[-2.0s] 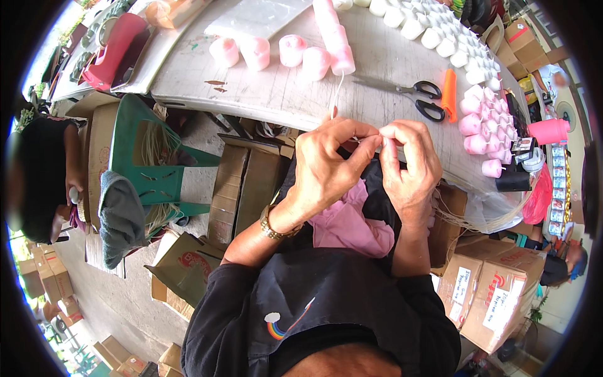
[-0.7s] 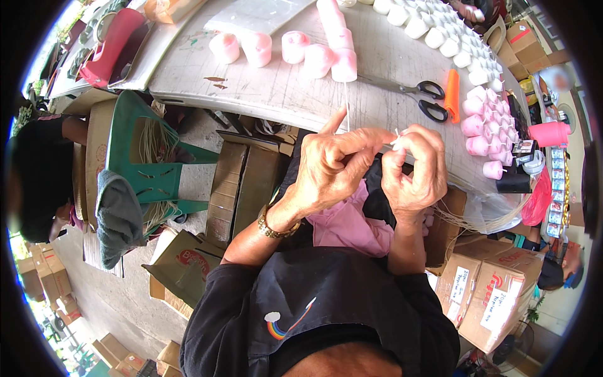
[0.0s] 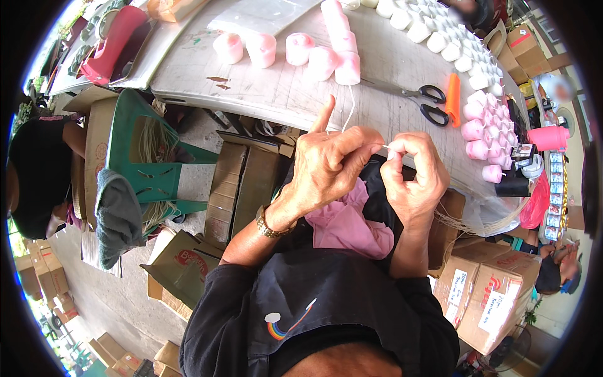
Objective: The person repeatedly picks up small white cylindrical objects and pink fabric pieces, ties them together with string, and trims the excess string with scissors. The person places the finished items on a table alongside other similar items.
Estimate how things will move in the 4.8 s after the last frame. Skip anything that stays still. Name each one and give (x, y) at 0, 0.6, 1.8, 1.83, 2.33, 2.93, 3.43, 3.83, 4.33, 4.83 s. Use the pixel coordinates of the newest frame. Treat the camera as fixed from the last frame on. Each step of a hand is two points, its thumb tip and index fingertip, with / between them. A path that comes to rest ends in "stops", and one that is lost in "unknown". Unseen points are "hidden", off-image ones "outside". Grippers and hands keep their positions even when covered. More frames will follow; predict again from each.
pink cloth: (351, 224) (351, 224) (411, 215) (417, 212) (348, 196) (367, 202) (359, 227) (337, 263) stops
small pale pink candle: hidden hidden (282, 225) (282, 224) (298, 243) (292, 212) (314, 241) (313, 274) (307, 274) (306, 269)
string of pale pink candles: (343, 43) (343, 51) (338, 55) (339, 54) (332, 54) (365, 131) (355, 166) (319, 238) (316, 238) (314, 232)
left hand: (372, 146)/(375, 142) (379, 190)/(394, 182) (303, 183)/(317, 191) (301, 182)/(316, 190) (319, 210)/(334, 222) (300, 227)/(313, 184) (338, 271)/(332, 254) (325, 303)/(330, 286) (320, 300)/(320, 289) (318, 296)/(323, 283)
right hand: (394, 152)/(399, 144) (376, 107)/(382, 91) (447, 214)/(439, 204) (453, 214)/(446, 205) (335, 186)/(326, 182) (358, 205)/(349, 199) (318, 225)/(310, 219) (317, 255)/(308, 249) (318, 259)/(310, 253) (317, 266)/(308, 259)

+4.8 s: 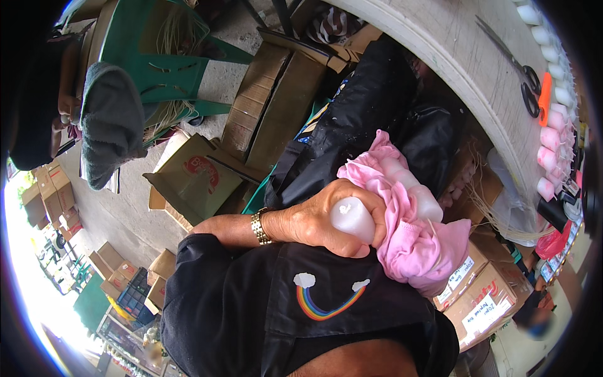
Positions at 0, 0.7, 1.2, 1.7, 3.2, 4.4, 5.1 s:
black-handled scissors: (520, 73) (520, 73) (520, 73) (520, 73) (522, 265) (472, 184) (430, 197)
pink cloth: (415, 231) (413, 234) (419, 191) (405, 188) stops
small pale pink candle: (352, 219) (351, 221) (369, 243) (454, 259) (432, 173) (455, 161) (367, 155)
string of pale pink candles: (415, 190) (414, 189) (432, 156) (449, 117) (418, 105) hidden (438, 120)
left hand: (359, 258)/(369, 243) (360, 257)/(369, 245) (363, 259)/(378, 238) (422, 254)/(448, 214) (433, 180)/(433, 165) (446, 175)/(453, 146) (368, 123)/(402, 118)
right hand: (370, 219)/(361, 208) (365, 215)/(357, 205) (400, 188)/(397, 179) (516, 98)/(536, 77) (518, 230)/(532, 220) (465, 199)/(471, 159) (420, 246)/(411, 193)

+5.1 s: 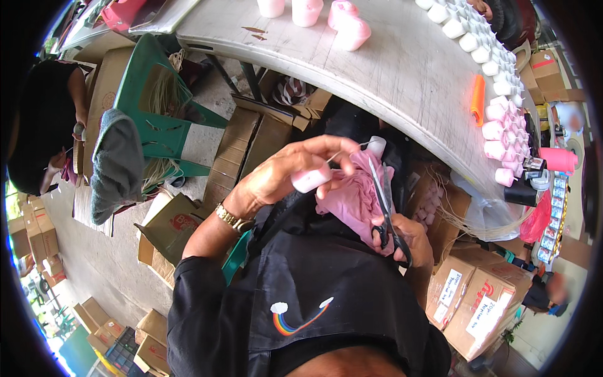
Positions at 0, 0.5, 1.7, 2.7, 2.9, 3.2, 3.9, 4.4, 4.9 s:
black-handled scissors: (387, 215) (368, 205) (434, 97) stops
small pale pink candle: (311, 177) (330, 183) (362, 171) (499, 162) stops
string of pale pink candles: (375, 148) (380, 149) (390, 147) (392, 158) (394, 158) (392, 156) (383, 142) (376, 147) (372, 145)
left hand: (317, 162)/(348, 155) (335, 166)/(380, 154) (361, 144)/(386, 155) (373, 182)/(387, 174) (386, 186)/(403, 162) (378, 192)/(403, 160) (363, 164)/(366, 144) (362, 189)/(365, 173) (357, 182)/(353, 179)
right hand: (387, 257)/(371, 217) (364, 238)/(358, 201) (366, 180)/(379, 154) (467, 186)/(479, 177) (420, 191)/(428, 178) (392, 189)/(398, 175) (372, 161)/(380, 159) (371, 184)/(376, 183) (376, 203)/(382, 198)

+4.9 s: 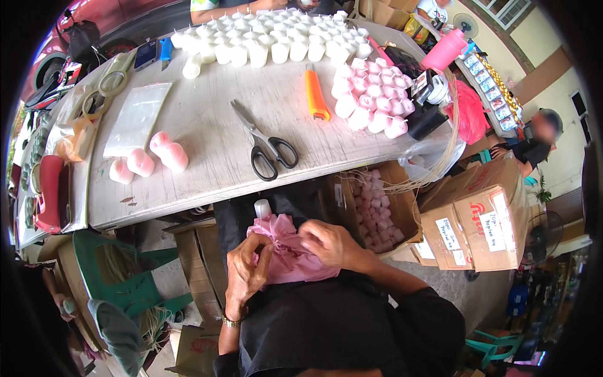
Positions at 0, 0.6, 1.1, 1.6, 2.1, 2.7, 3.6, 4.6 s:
string of pale pink candles: (263, 209) (266, 209) (266, 208) (267, 207) (265, 224) (266, 210) (270, 208) (263, 209)
left hand: (271, 246)/(268, 246) (276, 245)/(273, 244) (279, 245)/(275, 246) (277, 245)/(273, 246) (275, 271)/(272, 274) (279, 239)/(278, 236) (271, 223)/(276, 217) (275, 222)/(275, 226)
right hand: (303, 246)/(305, 238) (350, 280)/(349, 269) (342, 274)/(343, 268) (323, 259)/(324, 254) (282, 279)/(267, 268) (285, 238)/(289, 231) (282, 228)/(285, 224) (284, 219)/(280, 213)

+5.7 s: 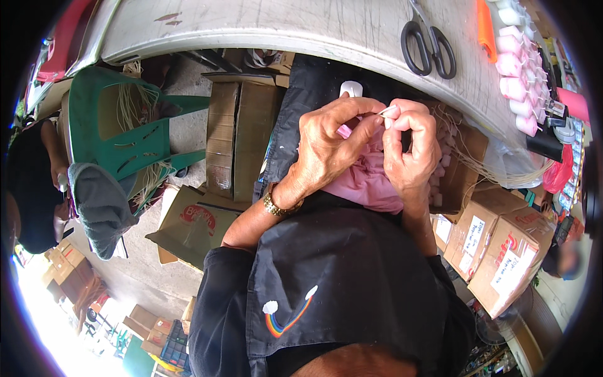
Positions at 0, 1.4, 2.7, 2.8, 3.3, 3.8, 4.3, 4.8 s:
string of pale pink candles: (351, 92) hidden (335, 110) (335, 110) (329, 106) (339, 117) (375, 149) (389, 142)
left hand: (375, 122)/(375, 108) (369, 102)/(364, 100) (372, 138)/(378, 134) (375, 140)/(381, 134) (366, 135)/(363, 130) (364, 144)/(361, 138) (377, 180)/(385, 136) (391, 183)/(369, 173)
right hand: (389, 120)/(397, 118) (381, 96)/(380, 91) (397, 126)/(403, 129) (398, 127)/(403, 129) (391, 135)/(396, 118) (395, 144)/(393, 140) (474, 187)/(482, 183) (496, 158)/(502, 130)

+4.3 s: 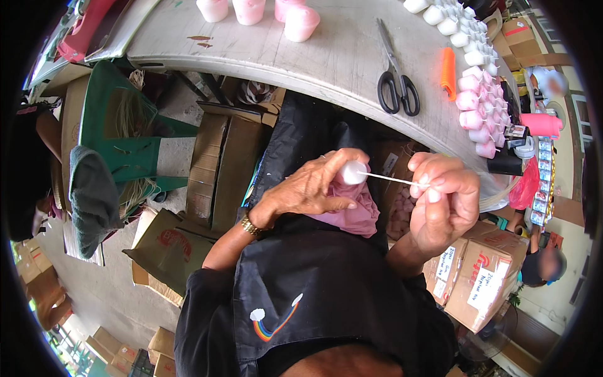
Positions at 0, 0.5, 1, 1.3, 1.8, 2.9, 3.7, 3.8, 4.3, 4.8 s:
pink cloth: (351, 207) (351, 207) (349, 211) (332, 215) (376, 196) (372, 221) (380, 180) (378, 178) (381, 180) (382, 183)
string of pale pink candles: (352, 172) (363, 171) (320, 192) (355, 172) (293, 159) hidden (341, 180) (340, 178) (334, 171) (337, 166)
left hand: (352, 204)/(359, 166) (365, 203)/(346, 198) (354, 163)/(344, 182) (386, 192)/(367, 193) (314, 152)/(306, 164) (369, 196)/(358, 178) (348, 197)/(341, 159) (347, 195)/(343, 158) (339, 183)/(340, 144) (367, 197)/(356, 147)
right hand: (432, 188)/(438, 184) (452, 171)/(456, 149) (351, 180)/(349, 163) (338, 199)/(336, 174) (440, 205)/(428, 190) (365, 186)/(360, 173) (362, 165)/(361, 151) (362, 163)/(360, 150) (360, 165)/(360, 149) (353, 171)/(355, 153)

